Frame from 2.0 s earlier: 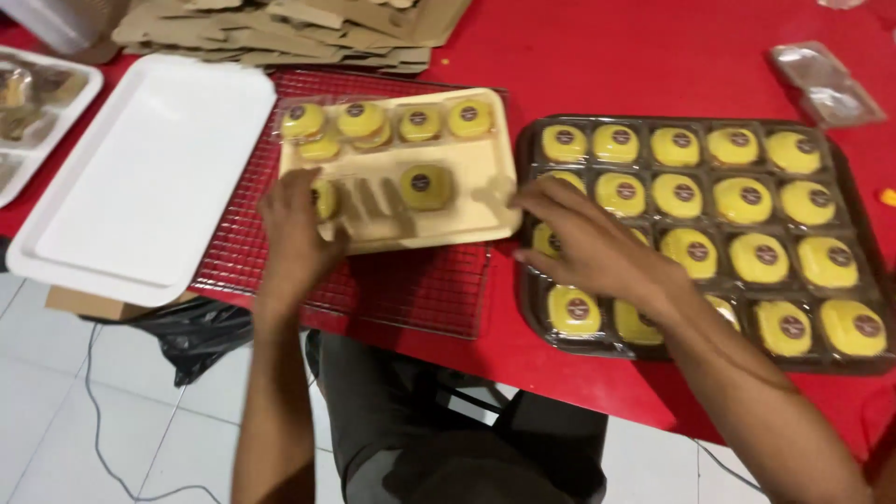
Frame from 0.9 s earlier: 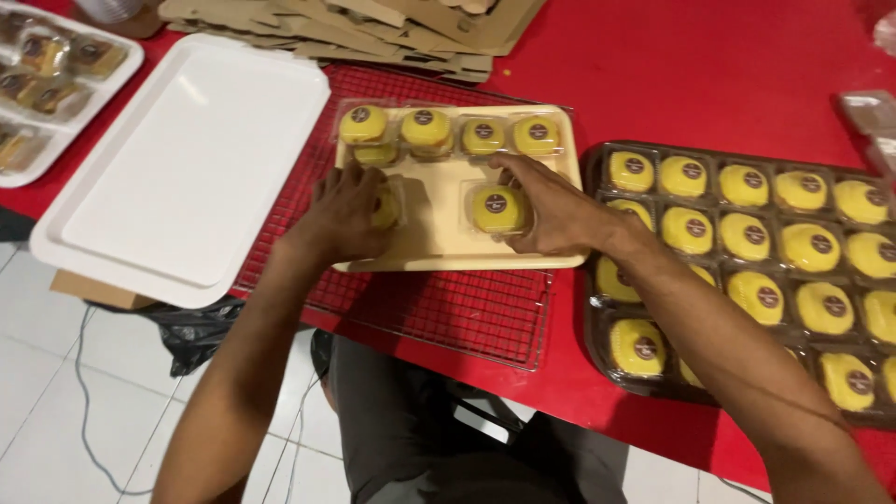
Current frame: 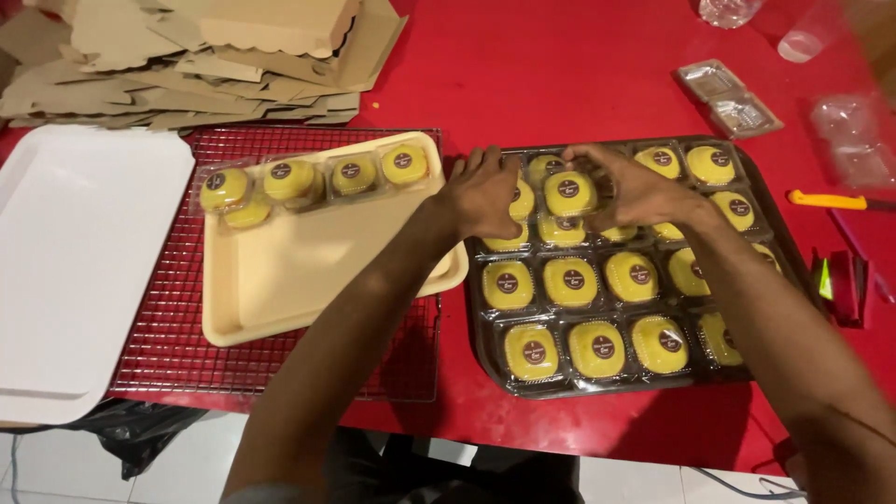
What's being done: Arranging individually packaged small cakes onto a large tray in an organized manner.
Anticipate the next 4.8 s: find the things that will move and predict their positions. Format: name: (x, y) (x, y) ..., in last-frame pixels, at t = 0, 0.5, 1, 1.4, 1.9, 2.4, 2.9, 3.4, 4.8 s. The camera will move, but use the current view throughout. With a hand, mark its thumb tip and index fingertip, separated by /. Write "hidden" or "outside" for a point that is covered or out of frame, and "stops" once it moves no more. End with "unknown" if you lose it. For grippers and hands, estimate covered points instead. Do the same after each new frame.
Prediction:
yellow cake in clear box: (287, 179) (287, 179) (287, 179) (295, 175) (300, 191) (307, 199) (502, 264) (528, 274) (525, 260)
yellow cake in clear box: (403, 164) (403, 164) (401, 164) (400, 164) (401, 187) (407, 196) (576, 257) (591, 271) (584, 252)
left hand: (517, 231)/(511, 172) (514, 234)/(514, 172) (472, 217)/(456, 132) (298, 224)/(289, 147) (298, 232)/(291, 176) (308, 241)/(295, 185) (498, 302)/(492, 233) (519, 311)/(520, 239) (516, 306)/(520, 232)
right hand: (585, 239)/(560, 160) (585, 236)/(559, 156) (548, 223)/(536, 134) (414, 203)/(375, 134) (417, 232)/(373, 165) (426, 231)/(368, 159) (591, 303)/(538, 216) (608, 318)/(566, 242) (601, 298)/(565, 223)

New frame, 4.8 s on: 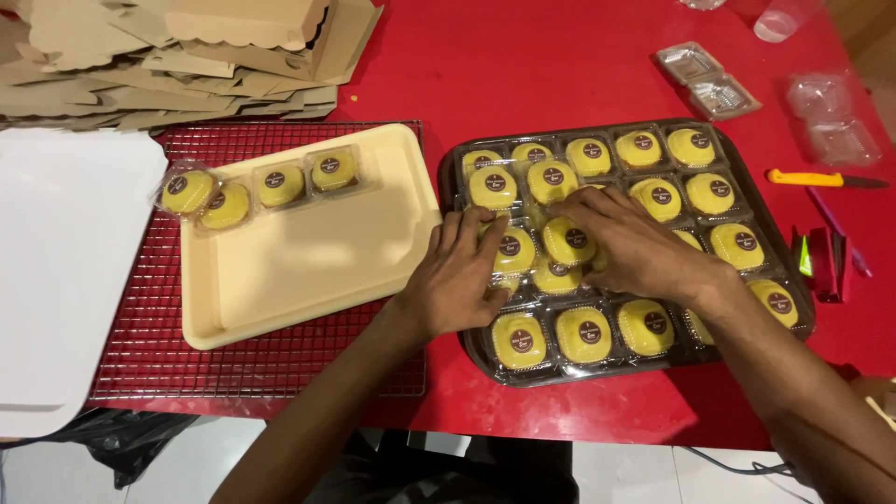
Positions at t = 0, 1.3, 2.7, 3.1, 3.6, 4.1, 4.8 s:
yellow cake in clear box: (279, 185) (279, 185) (354, 238) (363, 241) (535, 348) (533, 332) (525, 328)
yellow cake in clear box: (332, 171) hidden (417, 221) (550, 302) (599, 327) (595, 320) (592, 312)
left hand: (502, 297)/(503, 221) (224, 241)/(226, 180) (337, 281)/(351, 207) (353, 282)/(365, 205) (517, 391)/(530, 314) (524, 372)/(536, 290) (523, 385)/(508, 271)
right hand: (587, 285)/(548, 210) (298, 226)/(270, 168) (436, 266)/(381, 184) (567, 367)/(516, 253) (618, 375)/(581, 293) (614, 369)/(579, 291) (603, 330)/(600, 243)

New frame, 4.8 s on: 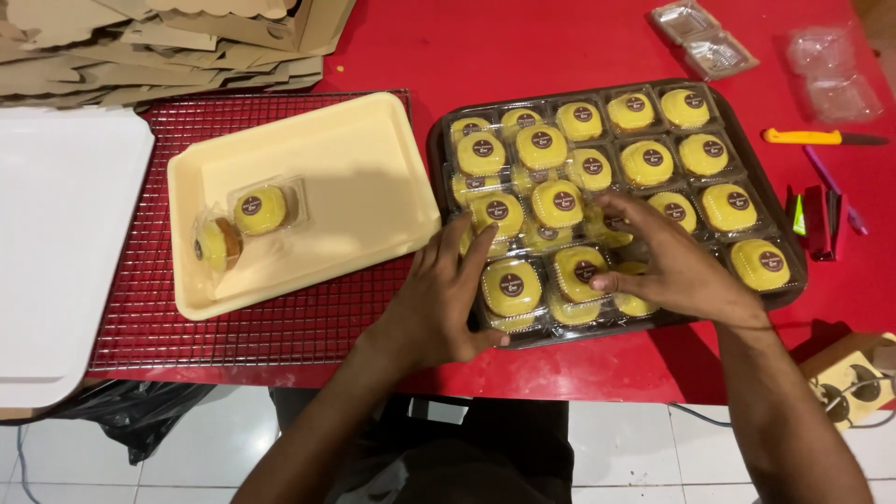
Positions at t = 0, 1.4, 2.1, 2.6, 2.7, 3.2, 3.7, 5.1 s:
yellow cake in clear box: (214, 245) (214, 245) (211, 244) (218, 240) (220, 241) (229, 241) (510, 124) (617, 149)
yellow cake in clear box: (260, 209) (260, 209) (260, 209) (259, 208) (259, 207) (303, 202) (615, 101) (660, 135)
left hand: (510, 343)/(494, 230) (479, 337)/(500, 270) (230, 280)/(186, 197) (238, 274)/(202, 208) (240, 276)/(207, 212) (241, 281)/(216, 211) (515, 164)/(498, 101) (625, 192)/(613, 111)
right hand: (589, 287)/(587, 201) (594, 315)/(594, 245) (331, 248)/(288, 181) (269, 254)/(216, 181) (266, 251)/(221, 181) (321, 242)/(257, 171) (630, 149)/(609, 54) (686, 181)/(648, 104)

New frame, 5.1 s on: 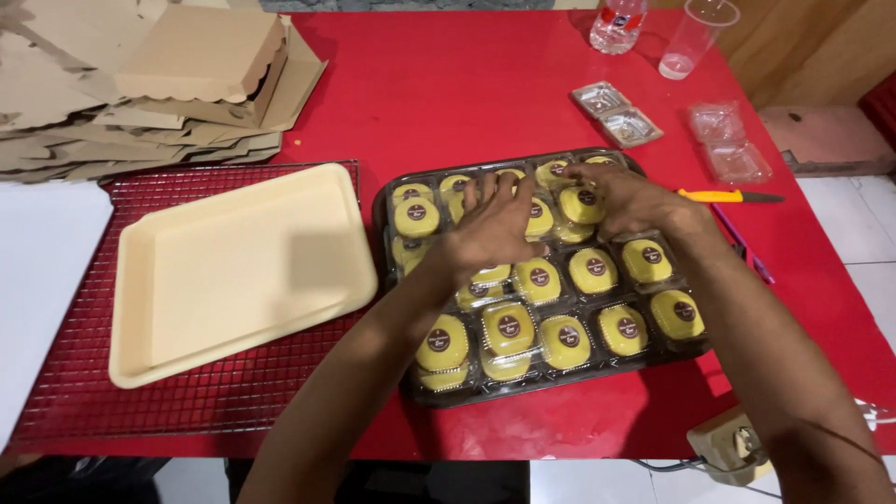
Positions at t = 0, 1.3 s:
yellow cake in clear box: (582, 202) (560, 203)
left hand: (542, 255)/(528, 184) (421, 277)/(407, 226)
right hand: (605, 243)/(566, 175) (533, 237)/(512, 175)

